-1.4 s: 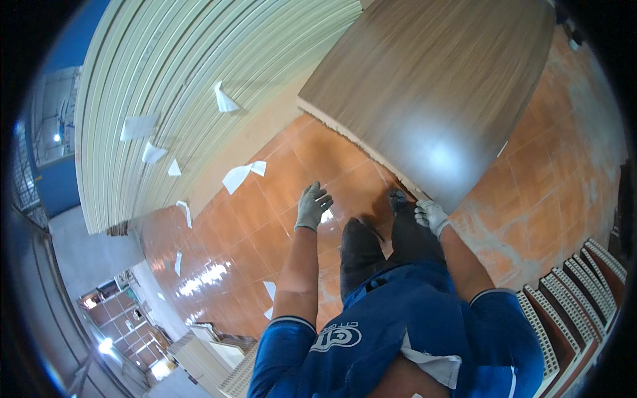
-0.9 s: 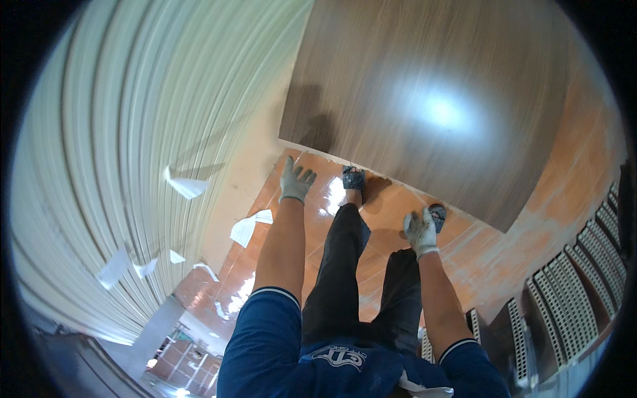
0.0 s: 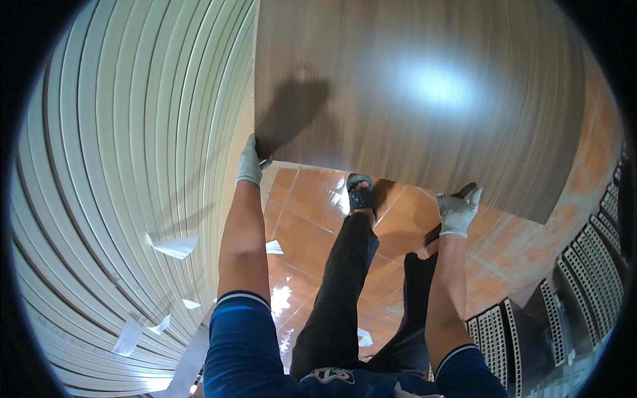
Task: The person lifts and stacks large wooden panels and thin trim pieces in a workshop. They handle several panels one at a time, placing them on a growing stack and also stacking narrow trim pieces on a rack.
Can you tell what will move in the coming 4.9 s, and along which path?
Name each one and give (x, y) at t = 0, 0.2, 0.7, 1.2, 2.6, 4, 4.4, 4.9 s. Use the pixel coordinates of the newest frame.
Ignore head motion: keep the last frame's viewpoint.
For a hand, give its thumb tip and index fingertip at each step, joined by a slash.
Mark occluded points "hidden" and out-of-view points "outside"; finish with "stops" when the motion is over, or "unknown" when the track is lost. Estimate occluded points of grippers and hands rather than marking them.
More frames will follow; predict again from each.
brown woodgrain door panel: (418, 60) (435, 33) (537, 21) hidden hidden hidden hidden hidden
left hand: (250, 137)/(259, 139) (255, 131)/(269, 133) (341, 192)/(354, 195) (426, 248)/(441, 233) unknown
right hand: (482, 190)/(470, 178) (484, 194)/(469, 185) (541, 294)/(535, 272) (561, 366)/(563, 344) (600, 242)/(588, 241) unknown

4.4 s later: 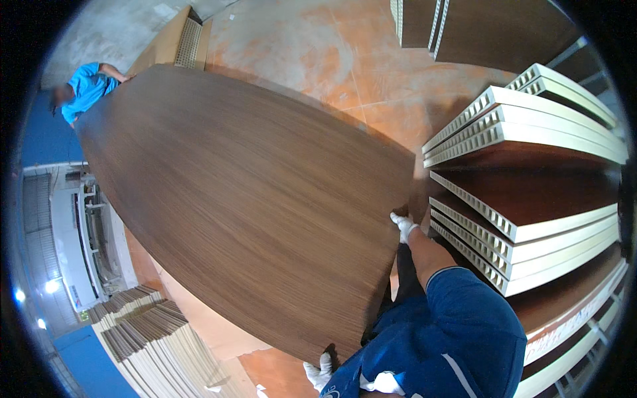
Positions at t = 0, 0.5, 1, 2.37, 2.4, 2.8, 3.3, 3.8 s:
brown woodgrain door panel: (244, 194) (262, 163) (264, 161) (259, 74) (262, 71) (277, 40) outside outside
left hand: (327, 355)/(309, 350) (346, 303)/(328, 297) (354, 296)/(333, 291) (279, 101)/(280, 83) (280, 97)/(280, 81) (304, 41)/(303, 25) outside outside
right hand: (390, 212)/(396, 219) (377, 180)/(383, 183) (378, 180)/(386, 180) (405, 107)/(401, 108) (405, 105)/(400, 106) (429, 94)/(423, 95) (442, 54)/(439, 55) (459, 41)/(455, 40)

